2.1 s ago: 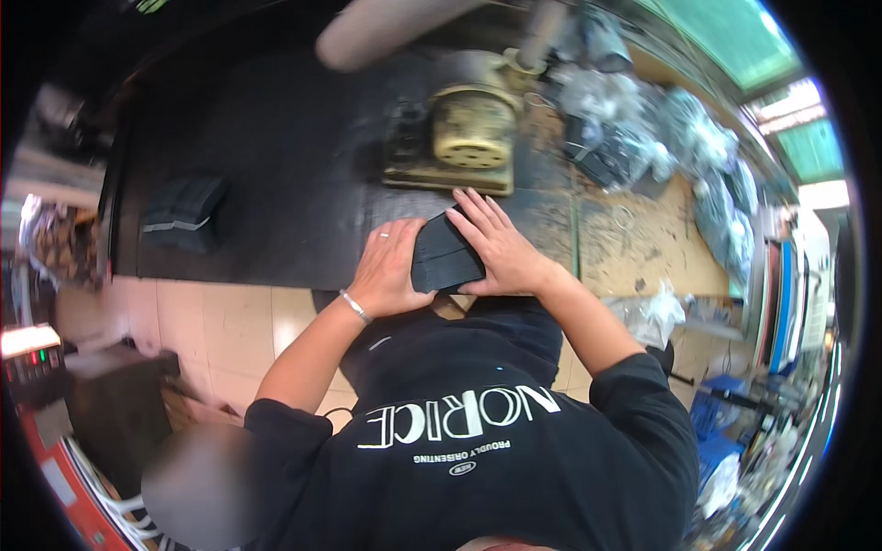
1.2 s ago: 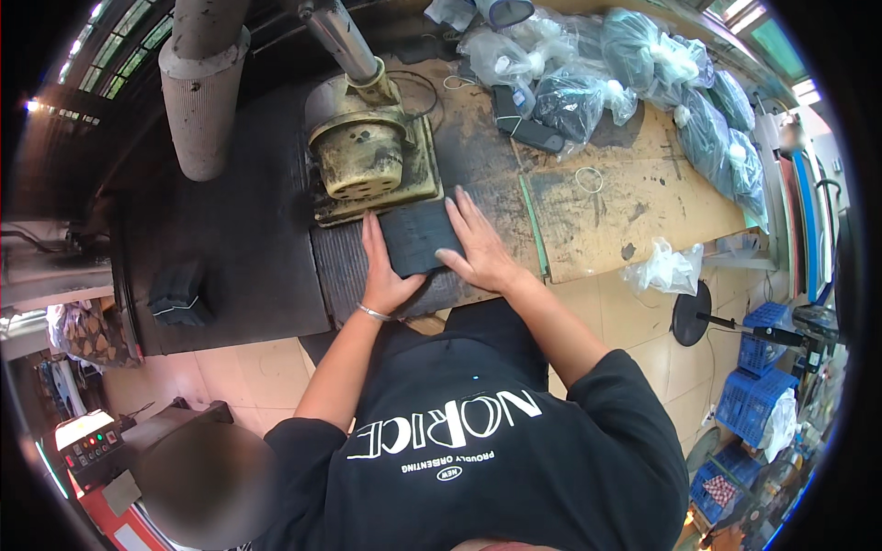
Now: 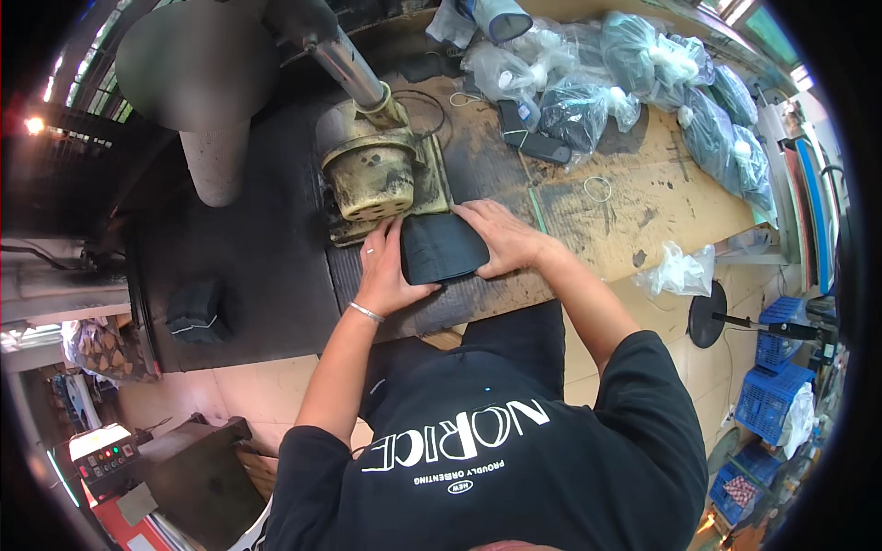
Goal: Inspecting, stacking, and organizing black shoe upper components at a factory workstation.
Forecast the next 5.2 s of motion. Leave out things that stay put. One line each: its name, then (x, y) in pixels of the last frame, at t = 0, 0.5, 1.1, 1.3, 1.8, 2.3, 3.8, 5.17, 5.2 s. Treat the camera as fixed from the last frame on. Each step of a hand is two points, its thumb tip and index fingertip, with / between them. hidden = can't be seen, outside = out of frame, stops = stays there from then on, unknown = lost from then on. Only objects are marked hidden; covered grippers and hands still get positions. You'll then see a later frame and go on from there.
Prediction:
stack of black shoe upper pieces: (441, 248) (453, 263) (434, 272) (450, 266) (426, 275) (426, 309) (402, 294) (353, 298) (345, 296)
white rubber band: (597, 189) (597, 189) (597, 189) (597, 189) (539, 231) (465, 284) (389, 314) (367, 327) (366, 327)
left hand: (430, 285)/(396, 215) (441, 303)/(413, 232) (440, 302)/(417, 235) (436, 304)/(416, 242) (395, 324)/(429, 262) (389, 350)/(425, 295) (392, 337)/(371, 292) (368, 337)/(312, 297) (362, 336)/(303, 297)
right hand: (484, 267)/(458, 207) (494, 288)/(467, 222) (457, 292)/(429, 238) (475, 274)/(471, 217) (514, 227)/(513, 226) (493, 255)/(486, 261) (413, 317)/(407, 292) (416, 324)/(402, 325) (419, 330)/(401, 331)

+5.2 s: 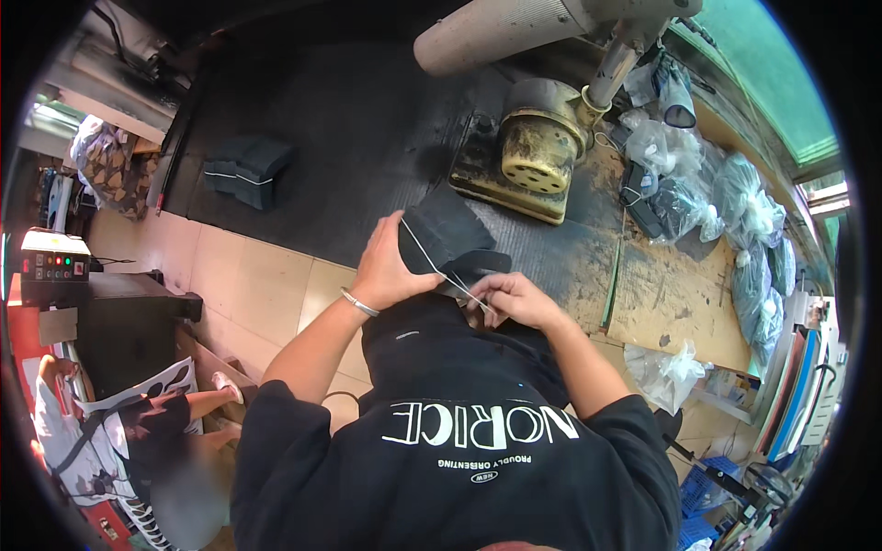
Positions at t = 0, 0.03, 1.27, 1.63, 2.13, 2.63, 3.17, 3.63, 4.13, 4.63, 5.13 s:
stack of black shoe upper pieces: (445, 237) (439, 232) (521, 300) (519, 252) (509, 247) (508, 247) (481, 248) (465, 236) (484, 242) (466, 238) (454, 236)
white rubber band: (438, 270) (437, 270) (527, 273) (494, 258) (488, 258) (483, 256) (464, 258) (439, 236) (461, 250) (445, 251) (434, 240)
left hand: (438, 279)/(403, 214) (431, 276)/(395, 208) (461, 309)/(496, 251) (485, 285)/(481, 217) (490, 279)/(468, 215) (491, 284)/(469, 219) (470, 274)/(451, 238) (409, 244)/(438, 240) (438, 253)/(454, 253) (441, 260)/(450, 238) (412, 248)/(433, 247)
right hand: (486, 291)/(470, 286) (486, 298)/(466, 291) (516, 276)/(508, 226) (491, 289)/(483, 282) (504, 288)/(506, 281) (521, 285)/(523, 281) (486, 288)/(490, 268) (458, 245)/(463, 235) (467, 267)/(468, 259) (462, 257)/(466, 242) (452, 251)/(457, 248)

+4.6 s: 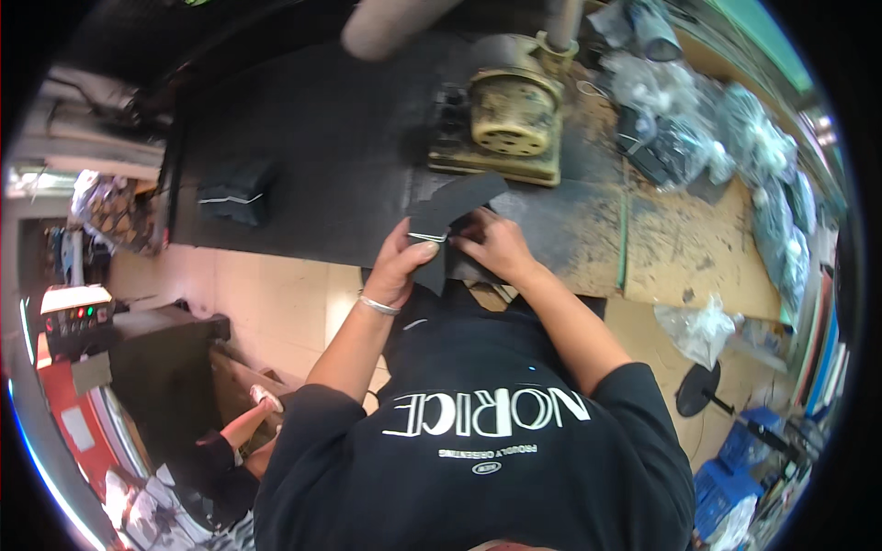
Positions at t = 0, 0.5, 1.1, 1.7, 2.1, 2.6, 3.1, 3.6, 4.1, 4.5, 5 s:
stack of black shoe upper pieces: (441, 220) (424, 221) (412, 215) (275, 192) (278, 190) (286, 194) stops
white rubber band: (426, 237) (410, 227) (399, 223) (276, 211) stops
thin stack of black shoe upper pieces: (638, 147) (638, 147) (638, 147) (638, 143) (639, 140) (639, 136) (559, 240) (557, 215) (543, 215) (502, 206) (521, 224)
white rubber band: (634, 143) (634, 143) (634, 143) (633, 142) (632, 141) (631, 140) (550, 237) (540, 219) (540, 231) (539, 208) (631, 180)
left hand: (428, 245)/(438, 220) (399, 237)/(422, 232) (405, 232)/(419, 221) (306, 214)/(263, 203) (294, 216)/(256, 207) (315, 221)/(282, 206) (525, 260)/(539, 204) (525, 234)/(527, 203) (506, 227)/(517, 189) (496, 217)/(493, 211) (490, 241)/(503, 218)
right hand: (456, 237)/(458, 221) (442, 233)/(447, 229) (453, 229)/(449, 213) (485, 245)/(476, 239) (481, 254)/(472, 244) (634, 168)/(645, 146) (582, 257)/(562, 234) (534, 237)/(539, 232) (549, 261)/(548, 253) (554, 234)/(547, 230) (600, 200)/(606, 175)

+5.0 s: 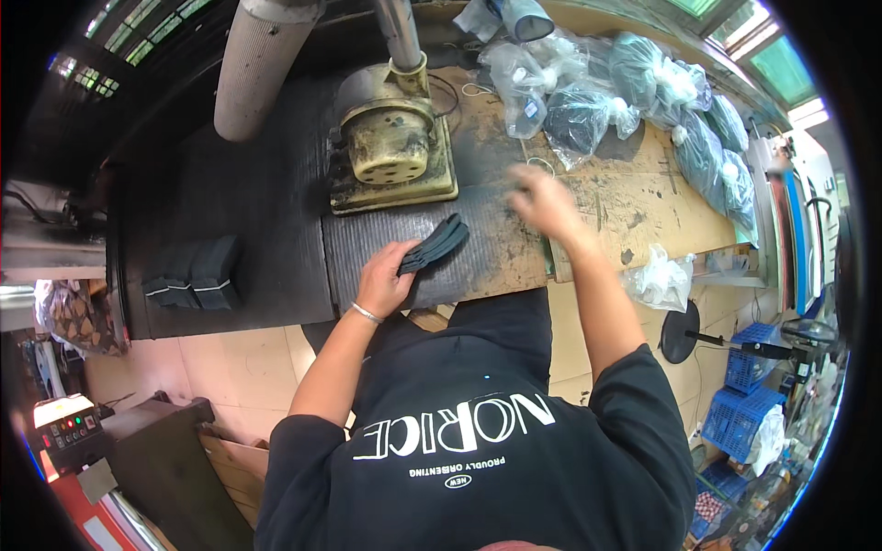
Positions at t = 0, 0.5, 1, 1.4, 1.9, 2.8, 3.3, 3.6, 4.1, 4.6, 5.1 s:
thin stack of black shoe upper pieces: (434, 245) (430, 253) (441, 265) (436, 265) (431, 254) (431, 234) (432, 241) (450, 255) (444, 245) (455, 223) (462, 206)
left hand: (412, 268)/(418, 243) (419, 276)/(414, 237) (432, 285)/(442, 260) (435, 285)/(434, 261) (422, 268)/(420, 241) (419, 255)/(408, 229) (422, 260)/(412, 229) (429, 275)/(433, 257) (429, 257)/(421, 229) (433, 247)/(427, 209) (435, 232)/(425, 195)
right hand: (511, 197)/(512, 171) (471, 240)/(470, 237) (456, 242)/(456, 232) (423, 243)/(435, 239) (441, 212)/(441, 208) (448, 250)/(443, 233) (459, 257)/(454, 242) (460, 219)/(452, 205) (462, 257)/(445, 226) (477, 241)/(468, 200) (477, 217)/(471, 174)

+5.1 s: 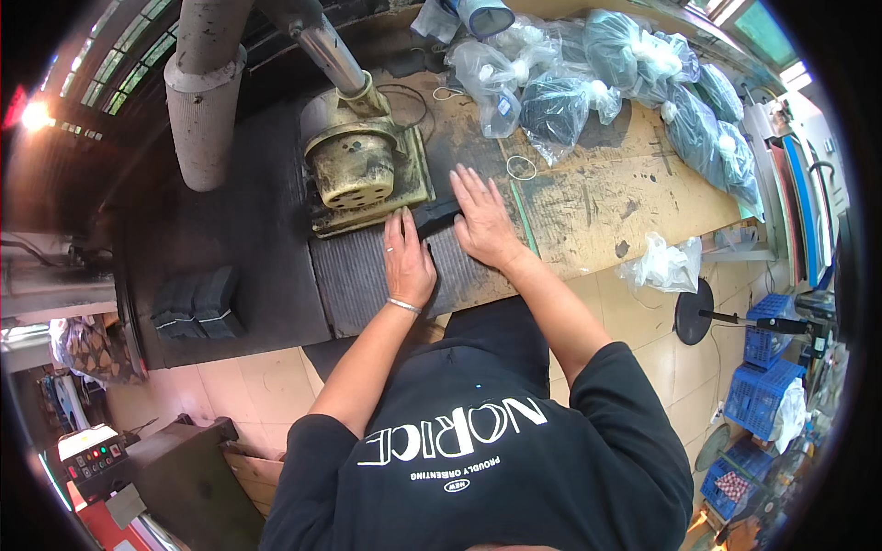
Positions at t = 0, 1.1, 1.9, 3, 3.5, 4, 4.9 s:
thin stack of black shoe upper pieces: (436, 219) (451, 211) (451, 221) (445, 229) (316, 247) (226, 175) (218, 181)
left hand: (419, 244)/(403, 209) (424, 237)/(416, 206) (430, 249)/(416, 218) (423, 252)/(421, 240) (308, 281)/(290, 263) (233, 198)/(214, 187) (229, 200)/(212, 187)
right hand: (458, 225)/(447, 182) (442, 208)/(435, 207) (437, 242)/(435, 244) (434, 239)/(427, 226) (400, 251)/(389, 239) (410, 268)/(403, 260) (411, 267)/(403, 258)

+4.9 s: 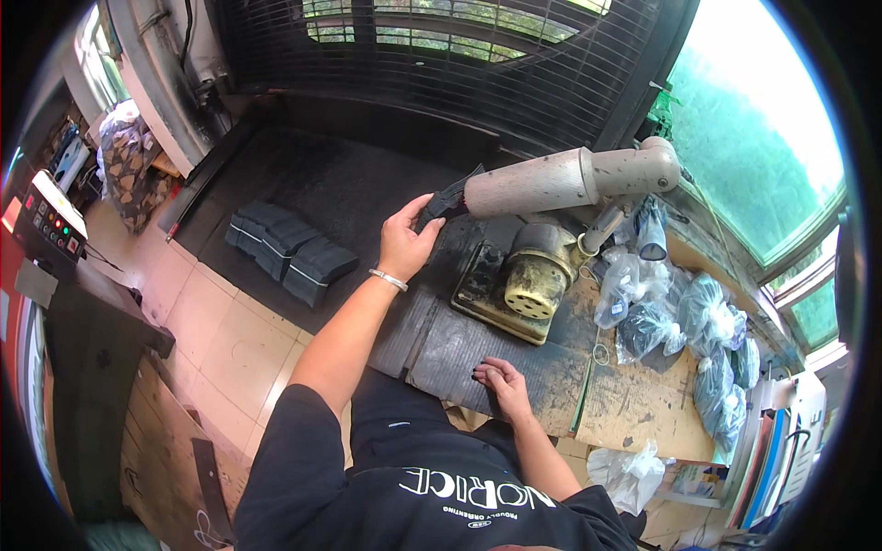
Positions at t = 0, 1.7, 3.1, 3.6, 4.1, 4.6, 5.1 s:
thin stack of black shoe upper pieces: (445, 201) (436, 212) (442, 223) (437, 234) (452, 219) (453, 214) (448, 223)
left hand: (441, 222)/(435, 199) (423, 236)/(416, 209) (433, 245)/(426, 218) (416, 260)/(410, 232) (443, 235)/(439, 212) (453, 225)/(450, 200) (432, 240)/(431, 215)

